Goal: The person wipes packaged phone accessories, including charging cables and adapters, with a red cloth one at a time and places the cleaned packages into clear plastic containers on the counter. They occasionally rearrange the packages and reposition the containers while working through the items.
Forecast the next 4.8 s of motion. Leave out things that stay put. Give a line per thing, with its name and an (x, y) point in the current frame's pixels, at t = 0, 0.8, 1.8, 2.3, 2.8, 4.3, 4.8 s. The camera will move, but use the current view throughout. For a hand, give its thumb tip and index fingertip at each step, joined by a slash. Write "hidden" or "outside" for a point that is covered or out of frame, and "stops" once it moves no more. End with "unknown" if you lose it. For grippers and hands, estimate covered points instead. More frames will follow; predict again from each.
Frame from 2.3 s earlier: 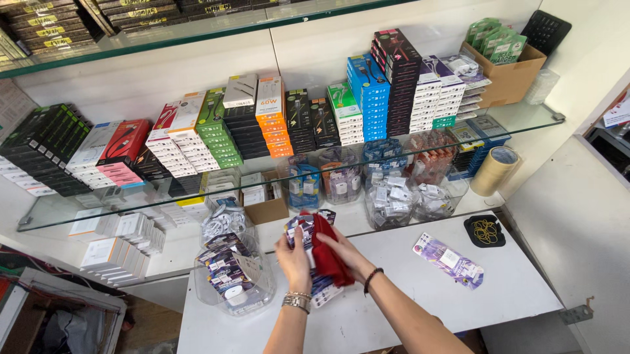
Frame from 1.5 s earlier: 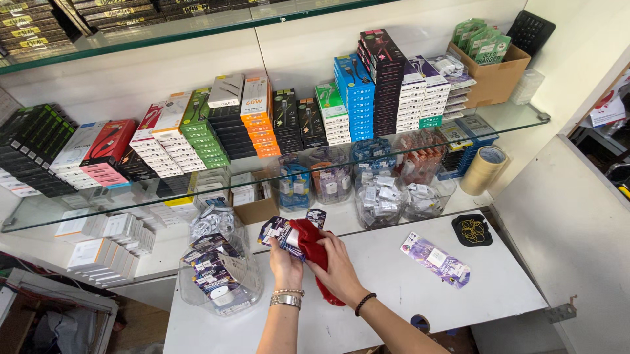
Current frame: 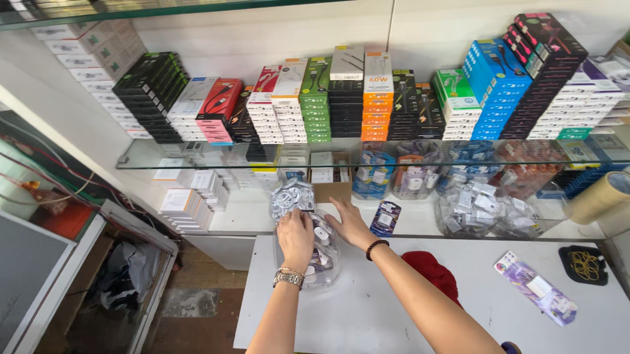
red cloth: (431, 273) (431, 273) (431, 273) (445, 259) (427, 229) (438, 299) (438, 299)
dark blue charger pack: (385, 218) (381, 235) (395, 231) (402, 219) (382, 215) (296, 237) hidden
left hand: (306, 214)/(302, 217) (379, 244)/(375, 241) (398, 234)/(398, 233) (412, 238)/(403, 220) (385, 220)/(392, 217) (278, 245)/(280, 241) (318, 210)/(318, 208)
right hand: (326, 220)/(332, 198) (392, 239)/(392, 240) (415, 263)/(420, 256) (442, 250)/(444, 239) (421, 212)/(419, 197) (307, 257)/(306, 248) (326, 231)/(325, 225)

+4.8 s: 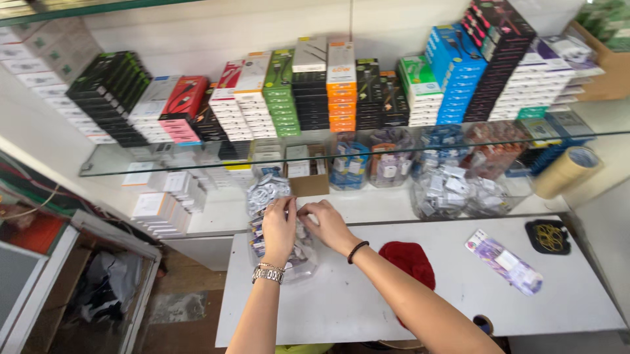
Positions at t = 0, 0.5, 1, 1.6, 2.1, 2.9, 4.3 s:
clear plastic container with dark packs: (287, 251) (287, 251) (287, 251) (287, 251) (287, 251) (287, 251) (326, 201)
purple charger pack: (503, 262) (507, 269) (469, 252) (379, 193) (293, 208) (290, 225) hidden
left hand: (293, 202)/(293, 200) (421, 250)/(420, 248) (433, 256)/(426, 254) (330, 203)/(325, 201) (286, 242)/(292, 237) (300, 241)/(302, 236) (304, 208)/(297, 203)
right hand: (303, 222)/(302, 216) (453, 259)/(464, 239) (457, 261)/(468, 249) (388, 196)/(386, 191) (310, 192)/(316, 189) (311, 227)/(312, 225) (356, 214)/(355, 197)

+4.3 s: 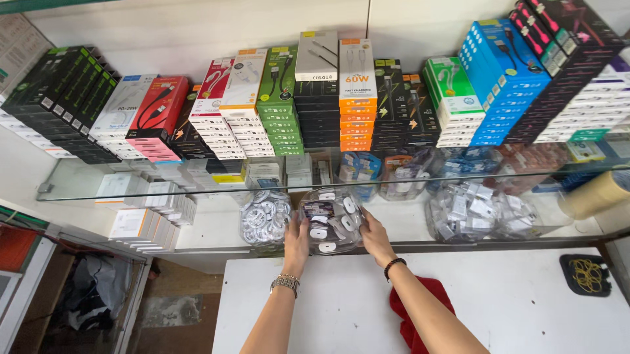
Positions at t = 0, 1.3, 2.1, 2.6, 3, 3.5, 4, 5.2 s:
red cloth: (423, 310) (423, 310) (423, 310) (430, 327) (495, 310) (499, 322) stops
clear plastic container: (404, 175) (399, 186) (402, 217) (381, 249) (349, 261) (340, 275) (350, 295) (350, 295)
purple charger pack: hidden hidden hidden hidden hidden hidden (436, 290) (406, 295)
left hand: (305, 219)/(297, 211) (379, 236)/(373, 227) (364, 240)/(359, 216) (347, 273)/(339, 243) (325, 283)/(315, 261) (328, 275)/(322, 244) (403, 252)/(380, 213) (309, 215)/(309, 213)
right hand: (363, 226)/(362, 206) (391, 219)/(390, 217) (432, 223)/(434, 212) (410, 348)/(395, 312) (439, 288)/(437, 257) (366, 258)/(357, 250) (416, 185)/(413, 170) (394, 287)/(420, 250)

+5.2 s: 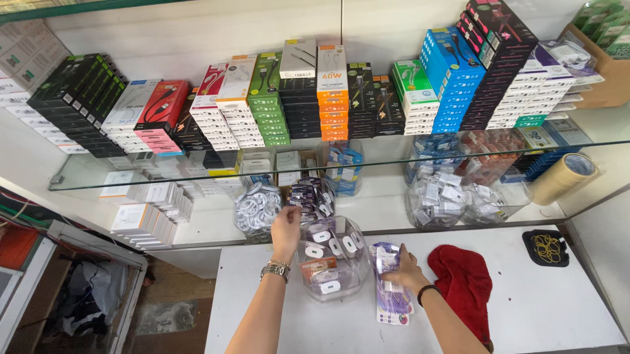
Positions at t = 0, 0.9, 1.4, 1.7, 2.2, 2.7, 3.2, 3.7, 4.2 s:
purple charger pack: hidden (340, 198) (434, 221) (418, 286) (421, 281) (421, 281) (421, 281) hidden hidden
purple charger pack: hidden hidden hidden hidden hidden hidden (381, 221) (384, 264) (403, 279)
purple charger pack: hidden hidden hidden hidden hidden hidden (402, 234) (420, 275) (441, 279)
left hand: (299, 209)/(299, 208) (334, 204)/(339, 202) (389, 225)/(397, 216) (371, 247)/(375, 238) (311, 254)/(314, 235) (319, 244)/(320, 234) (385, 224)/(373, 203) (395, 262)/(366, 251) (407, 274)/(372, 256)
right hand: (382, 280)/(406, 245) (365, 225)/(371, 205) (440, 218)/(446, 214) (417, 262)/(424, 254) (337, 244)/(339, 228) (352, 222)/(352, 221) (409, 174)/(404, 164) (425, 261)/(426, 242) (422, 275)/(426, 253)

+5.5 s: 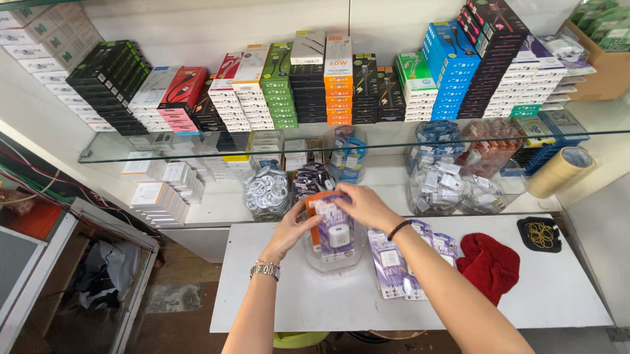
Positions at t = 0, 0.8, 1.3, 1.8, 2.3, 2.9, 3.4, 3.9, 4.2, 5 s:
clear plastic container: (334, 246) (334, 246) (334, 246) (334, 246) (334, 246) (334, 246) (334, 246) (334, 246) (334, 246) (343, 233)
orange charger pack: (317, 218) (413, 219) (419, 256) (414, 259) (423, 260) stops
purple charger pack: (337, 228) (436, 241) (451, 271) (467, 266) stops
bunch of purple charger packs: hidden (330, 248) (330, 248) (330, 248) (330, 248) (331, 250) (336, 240) (339, 230) (346, 225) (416, 204)
left hand: (320, 218)/(315, 200) (417, 230)/(392, 220) (415, 254)/(381, 245) (388, 253)/(382, 243) (382, 223)/(382, 216) (346, 265)/(334, 235) (337, 247)/(341, 231) (329, 215)/(330, 212) (340, 224)/(335, 195) (324, 199)/(303, 183)
right hand: (337, 201)/(340, 196) (438, 228)/(434, 226) (428, 275)/(443, 253) (412, 263)/(420, 244) (405, 227)/(413, 211) (397, 222)/(405, 210) (373, 229)/(373, 214) (362, 231)/(350, 213) (362, 214)/(355, 207) (409, 208)/(412, 200)

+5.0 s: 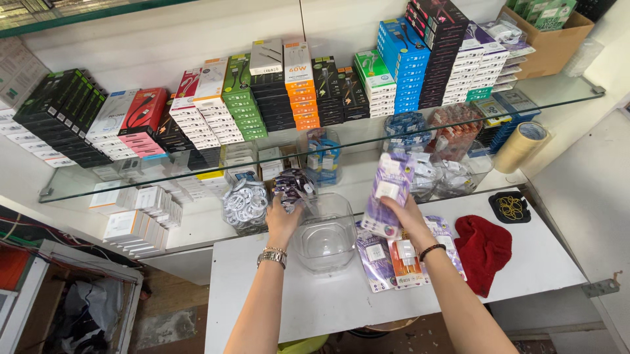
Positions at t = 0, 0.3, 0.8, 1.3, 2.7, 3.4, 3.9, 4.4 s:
red cloth: (482, 250) (482, 250) (482, 250) (482, 250) (286, 258) (291, 268) (306, 221) (281, 225)
clear plastic container: (324, 234) (308, 232) (304, 232) (311, 236) (308, 248) (314, 258) (310, 240) (299, 239)
bunch of purple charger packs: (388, 195) (360, 243) (356, 250) stops
left hand: (303, 203)/(280, 190) (276, 232)/(274, 216) (272, 230)/(272, 205) (278, 237)/(276, 214) (266, 229)/(274, 244) (277, 244)/(300, 248) (284, 230)/(306, 227) (277, 230)/(300, 231)
right hand: (384, 200)/(388, 192) (355, 247)/(375, 232) (344, 258)/(358, 232) (409, 224)/(426, 204) (290, 258)/(287, 236) (277, 270)/(287, 241) (303, 208)/(309, 197) (289, 233)/(286, 215)

